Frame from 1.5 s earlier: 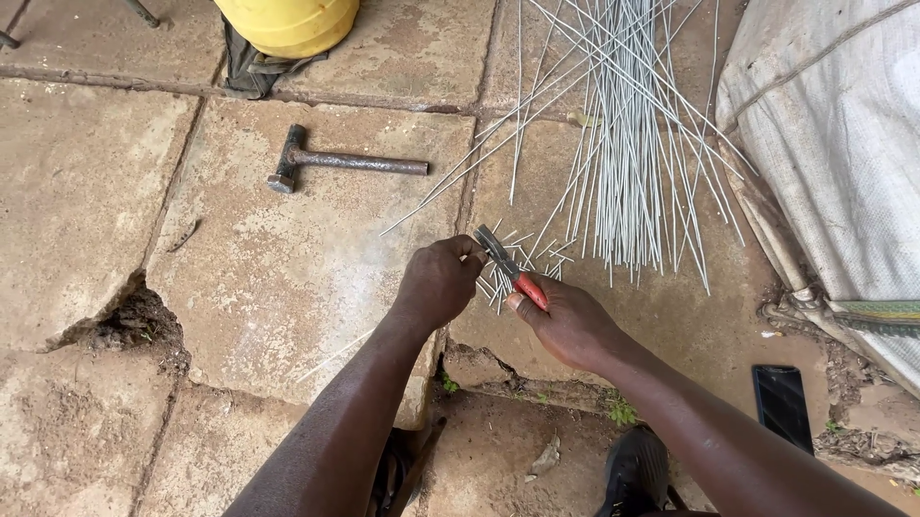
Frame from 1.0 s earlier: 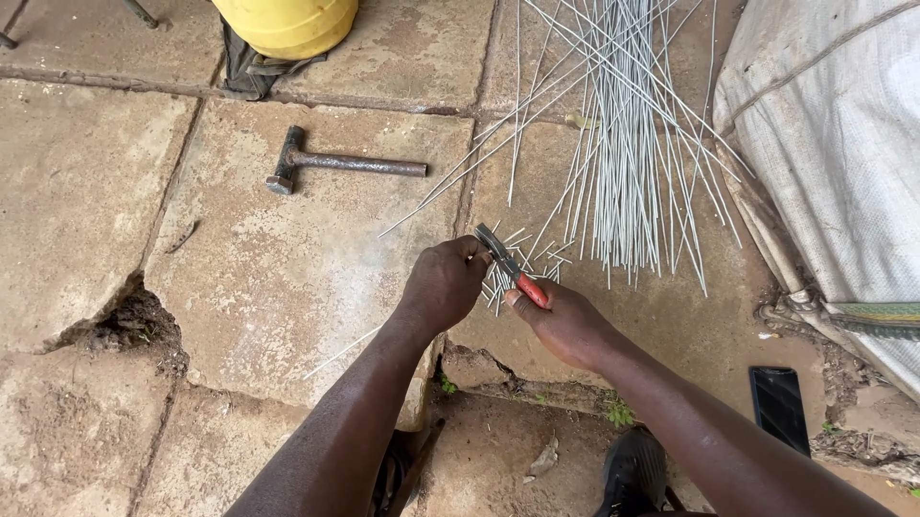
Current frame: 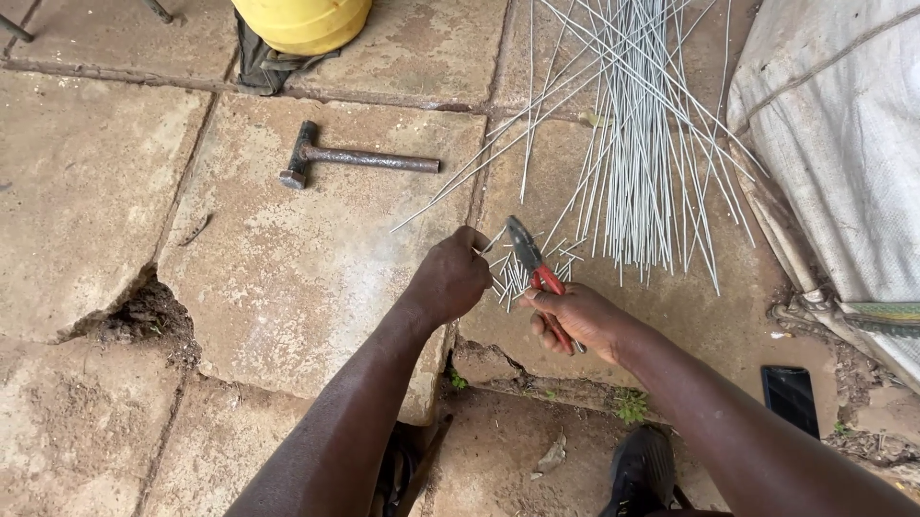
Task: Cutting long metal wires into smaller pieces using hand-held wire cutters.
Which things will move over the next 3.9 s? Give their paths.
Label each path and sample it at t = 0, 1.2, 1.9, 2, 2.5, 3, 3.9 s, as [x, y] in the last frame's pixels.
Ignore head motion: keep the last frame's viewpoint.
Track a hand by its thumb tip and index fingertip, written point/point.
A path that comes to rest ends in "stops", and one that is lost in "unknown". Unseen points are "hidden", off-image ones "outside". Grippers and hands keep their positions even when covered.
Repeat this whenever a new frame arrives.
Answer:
red-handled wire cutters: [538, 267] [517, 274] [526, 272] [527, 270] [528, 260] [540, 266] [517, 277]
thin silver metal wire: [431, 284] [454, 274] [464, 277] [465, 275] [459, 257] [470, 261] [462, 286]
right hand: [529, 295]/[526, 310] [519, 306]/[515, 277] [520, 301]/[530, 296] [521, 310]/[530, 310] [520, 288]/[526, 303] [534, 284]/[529, 291] [515, 302]/[522, 305]

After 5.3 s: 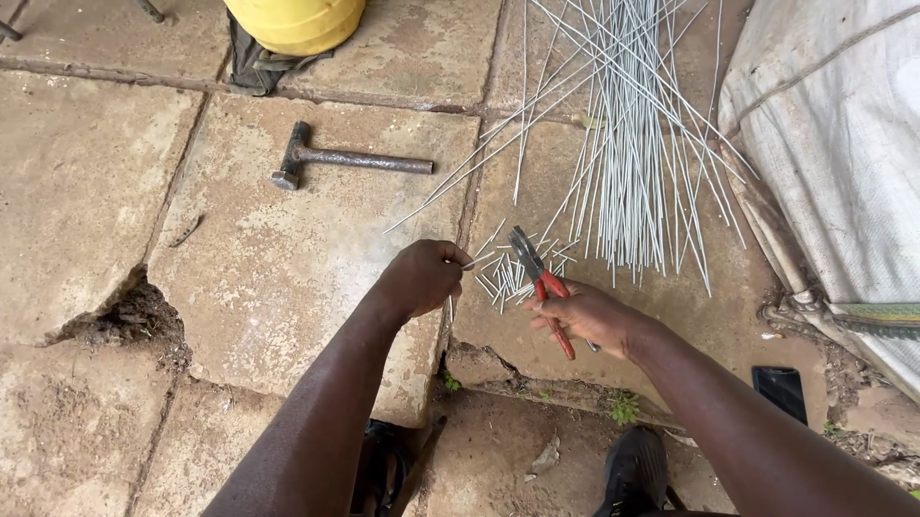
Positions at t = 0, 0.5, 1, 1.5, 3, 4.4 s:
red-handled wire cutters: [539, 277] [525, 275] [525, 285] [527, 275] [513, 278] [528, 270]
thin silver metal wire: [466, 266] [474, 270] [489, 261] [480, 249] [460, 285] [481, 248]
left hand: [456, 274]/[469, 271] [467, 269]/[477, 269] [479, 265]/[488, 268] [472, 258]/[479, 260] [478, 263]/[487, 269] [470, 263]/[475, 260]
right hand: [531, 304]/[531, 291] [536, 313]/[532, 280] [540, 313]/[546, 271] [531, 303]/[523, 282] [517, 311]/[526, 319] [525, 296]/[520, 277]

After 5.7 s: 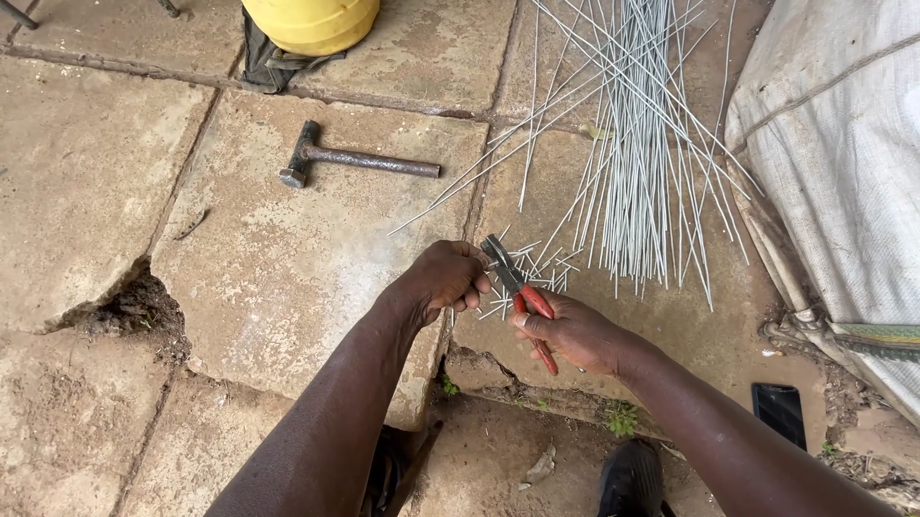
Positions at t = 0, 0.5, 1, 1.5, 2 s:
red-handled wire cutters: [517, 287] [521, 281] [519, 282] [527, 271] [515, 269]
thin silver metal wire: [487, 267] [491, 261] [495, 259] [512, 239] [500, 236]
left hand: [482, 265]/[486, 270] [478, 270]/[487, 262] [480, 272]/[489, 263] [488, 259]/[496, 250] [485, 253]/[487, 257]
right hand: [514, 318]/[511, 306] [525, 315]/[520, 295] [516, 314]/[511, 304] [525, 302]/[531, 316] [513, 289]/[510, 312]

